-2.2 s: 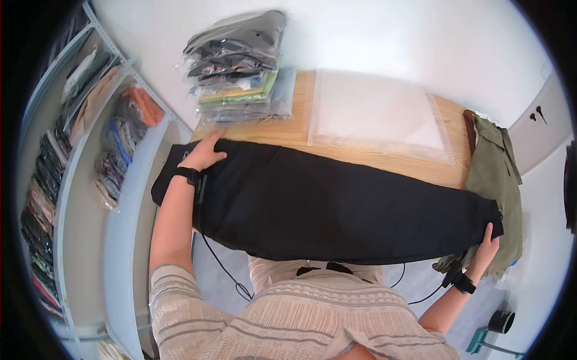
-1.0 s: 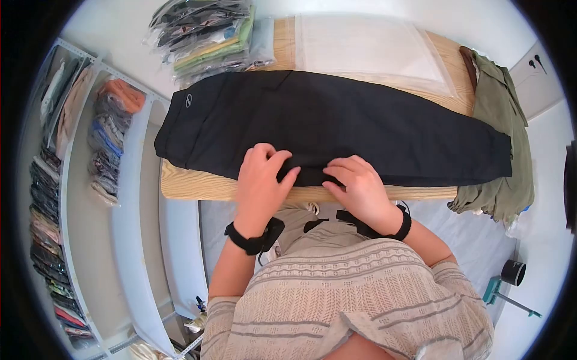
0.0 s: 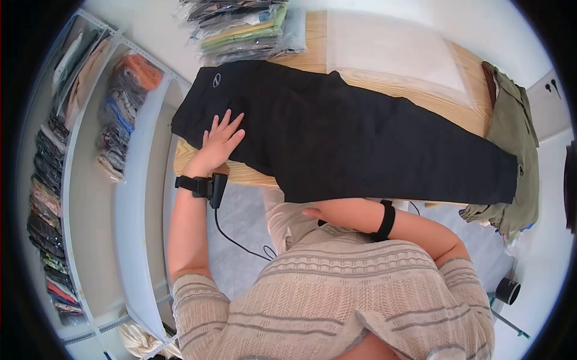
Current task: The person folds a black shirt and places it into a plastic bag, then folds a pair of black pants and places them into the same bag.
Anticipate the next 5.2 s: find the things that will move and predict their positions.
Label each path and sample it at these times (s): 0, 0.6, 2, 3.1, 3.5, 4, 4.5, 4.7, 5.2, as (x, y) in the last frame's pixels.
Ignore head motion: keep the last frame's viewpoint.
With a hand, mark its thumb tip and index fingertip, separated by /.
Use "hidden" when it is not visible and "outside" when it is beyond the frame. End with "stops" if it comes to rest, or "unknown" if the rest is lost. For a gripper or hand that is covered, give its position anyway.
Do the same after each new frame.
black pants: (334, 139) (327, 138) (329, 141) (365, 146) (350, 145) (346, 143) (381, 146) (388, 151) (394, 147)
left hand: (243, 133)/(241, 117) (241, 172)/(244, 168) (292, 206)/(289, 172) (285, 191)/(278, 169) (287, 192)/(276, 169) (286, 200)/(291, 175) (283, 200)/(285, 172) (286, 195)/(286, 170) (286, 194)/(286, 171)
right hand: (305, 217)/(303, 191) (320, 199)/(313, 184) (382, 198)/(379, 157) (413, 174)/(409, 155) (367, 111)/(367, 100) (377, 100)/(378, 81) (471, 176)/(485, 159) (497, 188)/(512, 189) (506, 177)/(510, 177)

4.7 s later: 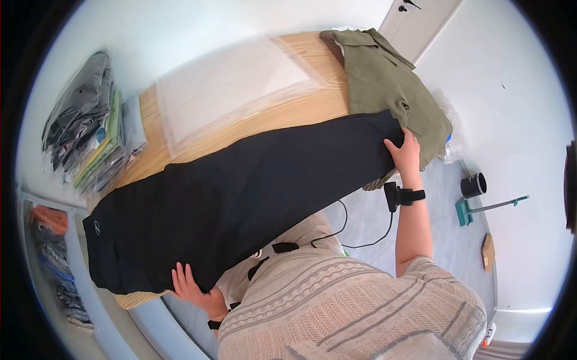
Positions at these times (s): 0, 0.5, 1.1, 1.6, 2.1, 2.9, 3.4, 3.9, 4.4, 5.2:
black pants: (252, 193) (254, 188) (252, 189) (239, 194) (230, 201) (220, 203) (222, 206) (210, 211) (204, 211) (207, 207)
left hand: (202, 281)/(186, 264) (201, 281)/(187, 265) (200, 278)/(186, 266) (207, 278)/(185, 261) (110, 237)/(105, 220) (134, 234)/(120, 212) (199, 288)/(184, 247) (195, 282)/(196, 260) (161, 285)/(157, 276) (158, 259)/(160, 264)
right hand: (388, 140)/(404, 128) (391, 124)/(396, 120) (387, 117)/(393, 115) (411, 81)/(417, 81) (396, 106)/(403, 102) (396, 106)/(400, 105) (398, 105)/(403, 102) (276, 243)/(249, 217) (265, 232)/(259, 227) (263, 214)/(265, 206)

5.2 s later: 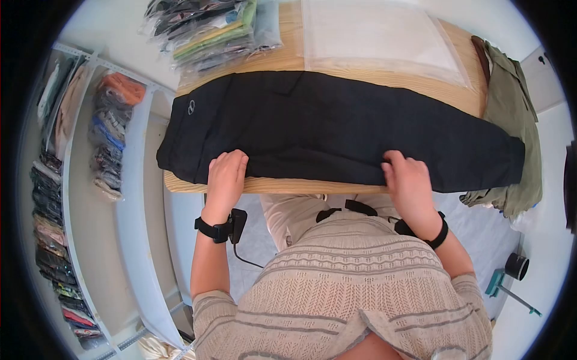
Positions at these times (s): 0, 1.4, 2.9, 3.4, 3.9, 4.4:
black pants: (332, 130) (341, 130) (374, 138) (373, 137) (398, 137) (351, 131)
left hand: (245, 157)/(243, 163) (275, 159)/(269, 158) unknown
right hand: (382, 167)/(389, 161) (339, 167)/(353, 172) (502, 184)/(519, 189) (517, 180)/(514, 180) (530, 161)/(526, 148) (393, 157)/(389, 126)

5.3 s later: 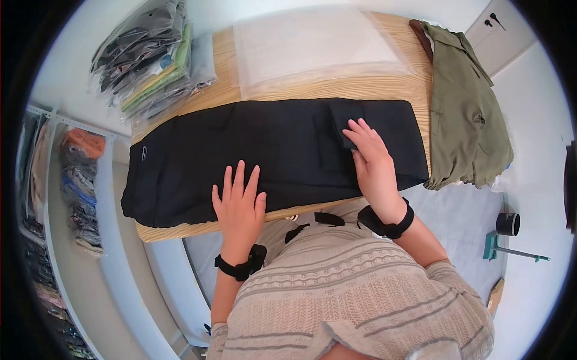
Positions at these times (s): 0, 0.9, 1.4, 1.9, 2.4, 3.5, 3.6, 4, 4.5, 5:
black pants: (275, 155) (284, 154) (295, 140) (254, 148) (252, 150) (254, 147) (254, 146) (247, 147) (250, 144) (252, 145)
right hand: (354, 153)/(346, 131) (406, 150)/(415, 144) (442, 114)/(446, 108) (296, 130)/(294, 116) (314, 186)/(302, 150) (327, 179)/(324, 151) (329, 181)/(326, 150) (335, 182)/(331, 143) (361, 160)/(354, 127) (371, 167)/(348, 138)

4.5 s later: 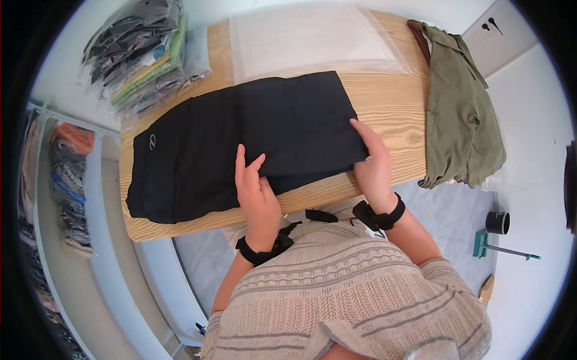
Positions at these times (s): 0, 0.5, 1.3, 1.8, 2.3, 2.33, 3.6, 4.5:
black pants: (245, 139) (247, 140) (238, 147) (229, 148) (291, 105) (300, 103) (294, 136) (296, 133)
left hand: (257, 179)/(264, 157) (262, 179)/(273, 156) (214, 200)/(205, 176) (140, 203)/(147, 189) (295, 153)/(271, 116) (306, 165)/(293, 126) (308, 213)/(308, 191) (247, 195)/(246, 176)
right hand: (358, 158)/(352, 124) (368, 165)/(346, 135) (279, 195)/(264, 166) unknown

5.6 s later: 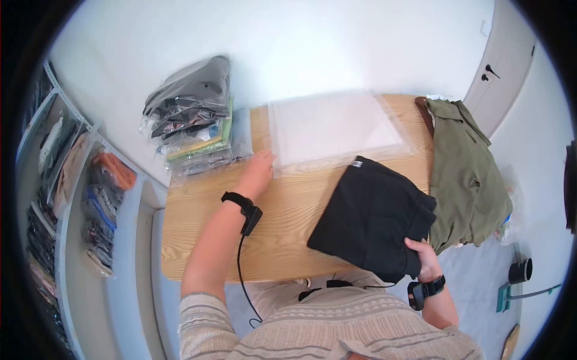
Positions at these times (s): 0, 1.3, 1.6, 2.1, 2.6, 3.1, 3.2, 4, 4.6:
black pants: (374, 218) (465, 212) (456, 215) (439, 220) (428, 232) (380, 240) (364, 246) (373, 216) (373, 213)
clear plastic bag: (334, 129) (332, 195) (333, 194) (336, 189) (334, 180) (326, 172) (332, 167) (327, 167) (333, 165)
left hand: (270, 167)/(274, 159) (311, 228)/(305, 203) (321, 240)/(310, 218) (318, 246)/(320, 223) (316, 240)/(314, 218) (307, 214)/(315, 195) (306, 211)/(314, 193) (309, 219)/(322, 197) (310, 221)/(323, 198)
right hand: (404, 241)/(395, 230) (486, 241)/(479, 228) (482, 242)/(474, 229) (471, 247)/(460, 231) (461, 261)/(450, 237) (425, 256)/(408, 237) (404, 255)/(390, 242) (407, 231)/(398, 222) (403, 231)/(400, 221)

